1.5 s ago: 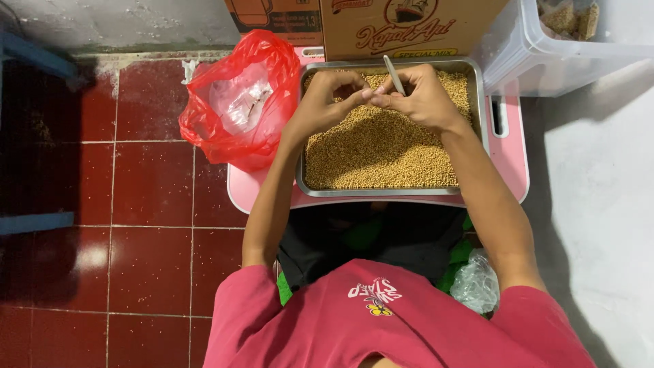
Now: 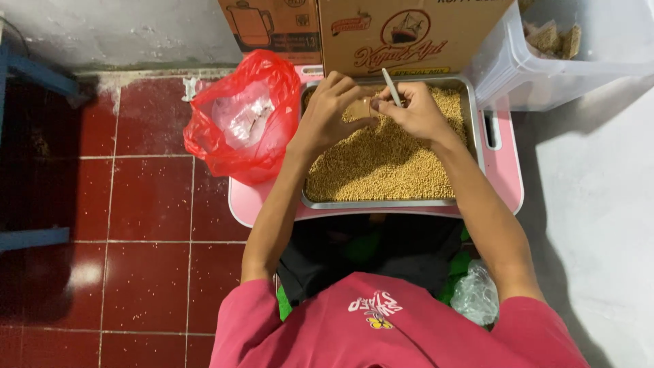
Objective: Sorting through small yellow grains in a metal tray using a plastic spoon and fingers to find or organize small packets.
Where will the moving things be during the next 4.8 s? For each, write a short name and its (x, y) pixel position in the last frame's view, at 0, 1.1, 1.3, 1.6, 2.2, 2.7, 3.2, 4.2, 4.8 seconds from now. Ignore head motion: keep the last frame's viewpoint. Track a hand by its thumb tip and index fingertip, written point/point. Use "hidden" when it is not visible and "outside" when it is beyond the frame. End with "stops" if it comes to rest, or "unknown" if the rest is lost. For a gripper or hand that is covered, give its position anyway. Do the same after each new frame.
white plastic spoon: (398, 99) (373, 119) (369, 126) (381, 110) (410, 79) (402, 84) (416, 78) (390, 99) (407, 82)
small clear plastic bag: (361, 106) (351, 96) (351, 95) (351, 99) (358, 106) (358, 105) (359, 103) (357, 94) (360, 108)
left hand: (371, 122)/(372, 98) (358, 108)/(354, 85) (359, 108)/(355, 85) (359, 112)/(356, 90) (369, 119)/(364, 99) (369, 119)/(366, 105) (373, 113)/(367, 96) (369, 103)/(365, 85) (373, 115)/(371, 94)
right hand: (375, 108)/(378, 109) (367, 127)/(365, 128) (362, 131)/(361, 133) (383, 101)/(379, 104) (408, 68)/(409, 69) (399, 73)/(399, 79) (413, 65)/(409, 71) (388, 86)/(389, 90) (399, 70)/(400, 76)

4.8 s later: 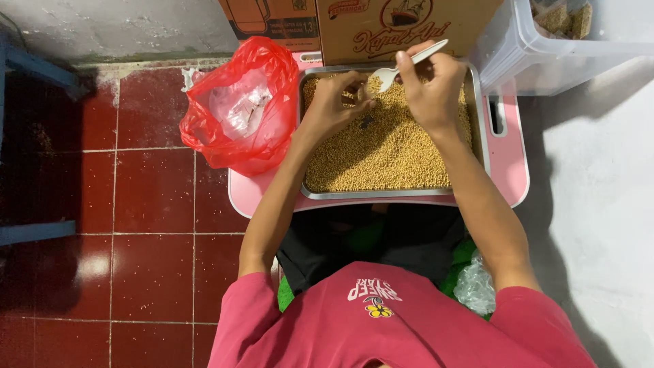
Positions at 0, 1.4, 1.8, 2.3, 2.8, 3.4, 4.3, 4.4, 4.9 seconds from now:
white plastic spoon: (406, 64) (376, 111) (405, 72) (401, 65) (376, 111) stops
small clear plastic bag: (359, 94) (355, 69) (362, 86) (361, 90) (361, 80) (373, 78) (373, 84) stops
left hand: (372, 101)/(370, 79) (365, 76)/(362, 62) (365, 98)/(367, 79) (374, 102)/(368, 81) (373, 90)/(365, 69) (366, 87)/(373, 64) (368, 90)/(372, 79) stops
right hand: (397, 52)/(399, 59) (370, 112)/(373, 115) (404, 56)/(406, 60) (395, 53)/(399, 57) (380, 102)/(381, 68) (380, 79)/(382, 75) (380, 81)/(381, 77) stops

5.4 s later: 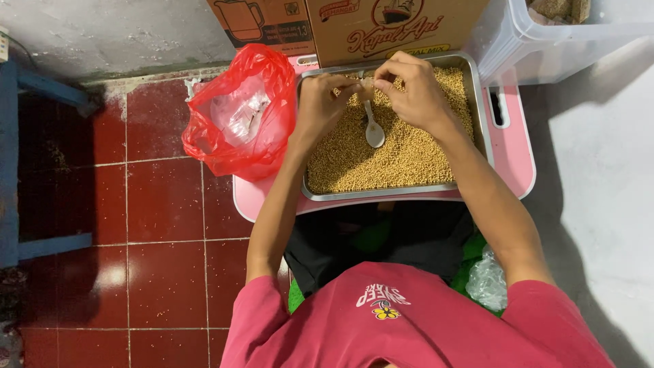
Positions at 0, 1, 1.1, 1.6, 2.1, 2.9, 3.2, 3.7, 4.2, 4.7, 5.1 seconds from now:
small clear plastic bag: (367, 87) (366, 89) (365, 90) (365, 92) (366, 79) (362, 62) (360, 63) (359, 64) (367, 74) (364, 84) (364, 87)
left hand: (364, 90)/(366, 87) (365, 92)/(363, 81) (363, 92)/(364, 82) (358, 91)/(357, 91) (358, 84)/(359, 77) (350, 79)/(354, 77) (349, 78)/(354, 76) (351, 80)/(354, 79) (355, 79)/(358, 73) (357, 80)/(358, 76) (359, 84)/(361, 77)
right hand: (375, 86)/(376, 82) (374, 89)/(376, 85) (373, 90)/(375, 86) (371, 94)/(372, 89) (372, 79)/(373, 74) (377, 78)/(371, 74) (374, 77)/(369, 73) (375, 77)/(370, 73) (376, 71)/(378, 66) (373, 77)/(374, 73) (370, 81)/(373, 78)

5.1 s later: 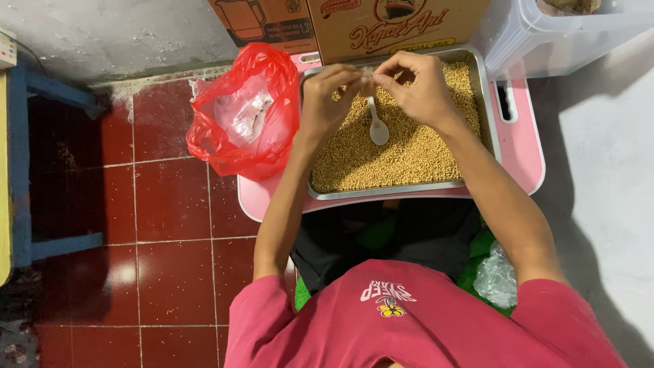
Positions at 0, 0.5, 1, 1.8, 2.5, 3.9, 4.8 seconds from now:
left hand: (362, 81)/(363, 73) (366, 84)/(367, 75) (369, 87)/(369, 74) (361, 87)/(361, 84) (365, 94)/(363, 91) (362, 78)/(359, 79) (334, 63)/(331, 51)
right hand: (373, 77)/(376, 74) (375, 78)/(378, 76) (375, 81)/(376, 77) (374, 85)/(376, 82) (379, 91)/(374, 92) (382, 75)/(382, 77) (459, 13)/outside

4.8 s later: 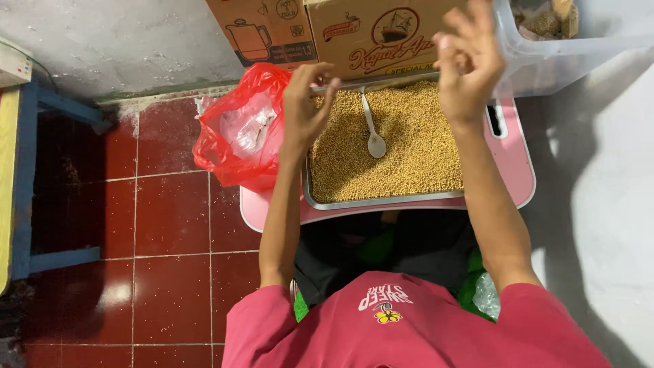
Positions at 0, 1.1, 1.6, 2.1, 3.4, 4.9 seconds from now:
white plastic spoon: (371, 124) (374, 117) (372, 107) (377, 107) (383, 99) (393, 94)
small clear plastic bag: hidden (270, 83) (352, 95) (362, 95) (366, 98) (354, 102)
left hand: (335, 80)/(332, 69) (272, 77)/(271, 64) (346, 93)/(345, 85) (355, 92)/(356, 91) (369, 109)/(364, 89) (345, 110)/(354, 110)
right hand: (447, 36)/(471, 11) (377, 120)/(365, 96) (366, 103)/(367, 105) (370, 101)/(368, 101) (375, 93)/(377, 95) (392, 84)/(397, 89)

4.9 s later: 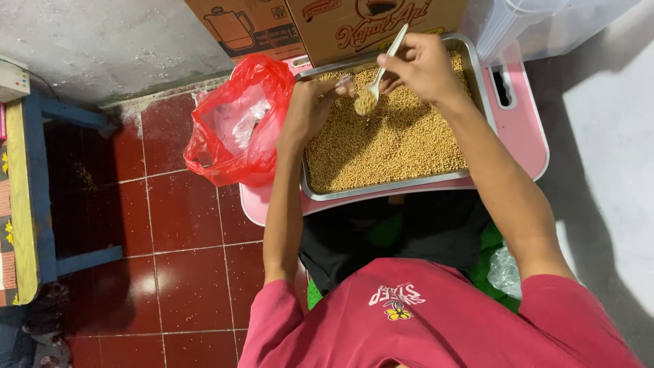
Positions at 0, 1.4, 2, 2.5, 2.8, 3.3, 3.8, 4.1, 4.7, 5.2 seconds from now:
white plastic spoon: (381, 73) (382, 60) (383, 63) (370, 91) (390, 60) (395, 49) (398, 54) (376, 77) (375, 85) (370, 86)
small clear plastic bag: (343, 85) (351, 94) (348, 78) (340, 76) (348, 82) (355, 89) (352, 83) (352, 80) (353, 87) (356, 92)
left hand: (335, 94)/(344, 94) (368, 103)/(353, 82) (355, 84)/(361, 66) (349, 80)/(353, 65) (359, 90)/(352, 71) (363, 101)/(359, 78) (358, 89)/(355, 71) (354, 88)/(355, 60) (361, 102)/(362, 77) (361, 107)/(360, 68)
right hand: (381, 61)/(386, 66) (376, 51)/(386, 61) (382, 63)/(380, 65) (368, 84)/(368, 87) (389, 45)/(389, 47) (396, 31)/(397, 36) (395, 44)/(396, 44) (369, 74)/(363, 66) (368, 85)/(369, 82) (367, 89)/(366, 87)

